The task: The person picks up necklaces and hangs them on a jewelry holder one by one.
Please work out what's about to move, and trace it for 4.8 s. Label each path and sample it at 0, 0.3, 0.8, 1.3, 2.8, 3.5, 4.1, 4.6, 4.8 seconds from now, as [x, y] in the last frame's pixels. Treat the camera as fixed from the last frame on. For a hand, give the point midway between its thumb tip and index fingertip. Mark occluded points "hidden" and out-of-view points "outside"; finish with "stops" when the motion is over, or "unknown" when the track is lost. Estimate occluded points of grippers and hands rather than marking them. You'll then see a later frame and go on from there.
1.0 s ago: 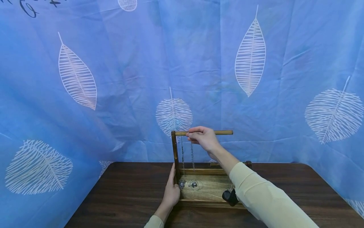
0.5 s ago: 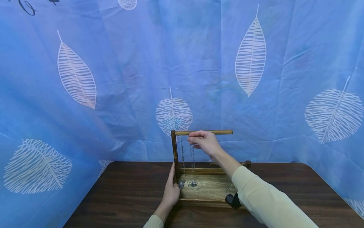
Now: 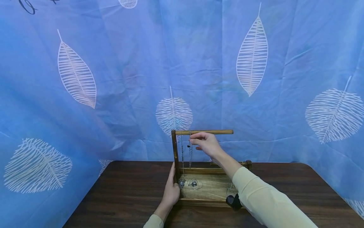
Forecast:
right hand: [194, 139] [194, 139] [197, 139] [183, 155] [183, 182] stops

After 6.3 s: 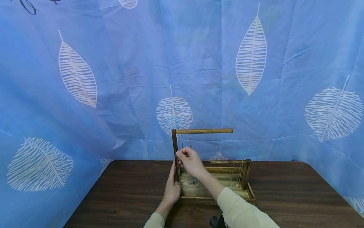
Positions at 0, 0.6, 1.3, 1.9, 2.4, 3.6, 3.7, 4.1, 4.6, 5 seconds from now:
silver chain necklace with round charm: [181, 171] [181, 165] [182, 159] [183, 156] [188, 155] [218, 152] [220, 152] [230, 150] [236, 150] [237, 150]
right hand: [181, 155] [180, 146] [179, 134] [182, 129] [188, 127] [220, 124] [223, 124] [234, 122] [242, 119] [242, 119]

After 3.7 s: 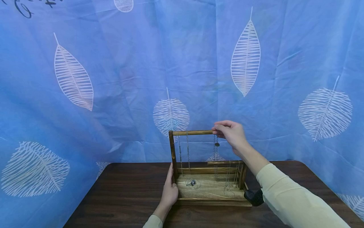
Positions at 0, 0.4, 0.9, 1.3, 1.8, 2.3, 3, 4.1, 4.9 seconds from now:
silver chain necklace with round charm: [217, 152] [226, 151] [232, 150] [234, 150] [231, 149] [229, 149] [221, 150] [203, 152] [199, 153]
right hand: [219, 125] [230, 122] [237, 120] [238, 120] [235, 119] [233, 120] [224, 121] [206, 124] [200, 128]

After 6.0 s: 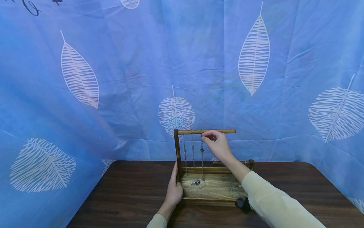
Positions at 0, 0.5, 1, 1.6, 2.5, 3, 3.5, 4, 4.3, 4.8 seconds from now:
thin necklace with blue-silver ball pendant: [197, 182] [197, 182] hidden hidden [190, 186] [191, 186] [190, 186] [190, 185] [190, 184] [188, 181]
right hand: [205, 137] [189, 163] [187, 183] [193, 185] [194, 183] [195, 185] [196, 187] [196, 185] [193, 183] [190, 174]

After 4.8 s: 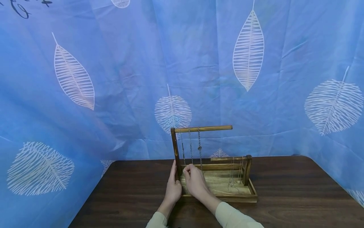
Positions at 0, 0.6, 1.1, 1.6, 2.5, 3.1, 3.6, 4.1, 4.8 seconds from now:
thin necklace with blue-silver ball pendant: [187, 179] [189, 179] [194, 179] [194, 179] [190, 174] [186, 175] [200, 172] [202, 174] [211, 171]
right hand: [188, 172] [185, 160] [184, 148] [185, 137] [185, 124] [187, 122] [196, 121] [204, 123] [214, 122]

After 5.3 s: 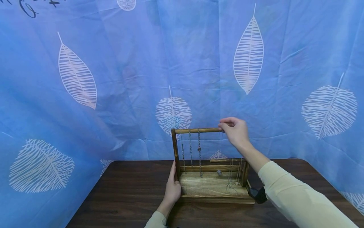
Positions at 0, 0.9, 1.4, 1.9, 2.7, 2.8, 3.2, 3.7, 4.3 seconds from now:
thin necklace with blue-silver ball pendant: [220, 172] [231, 171] [231, 170] [228, 170] [220, 171] [218, 170] [215, 170] [209, 171] [212, 170]
right hand: [223, 123] [238, 122] [238, 122] [233, 122] [225, 123] [224, 124] [219, 124] [215, 124] [214, 129]

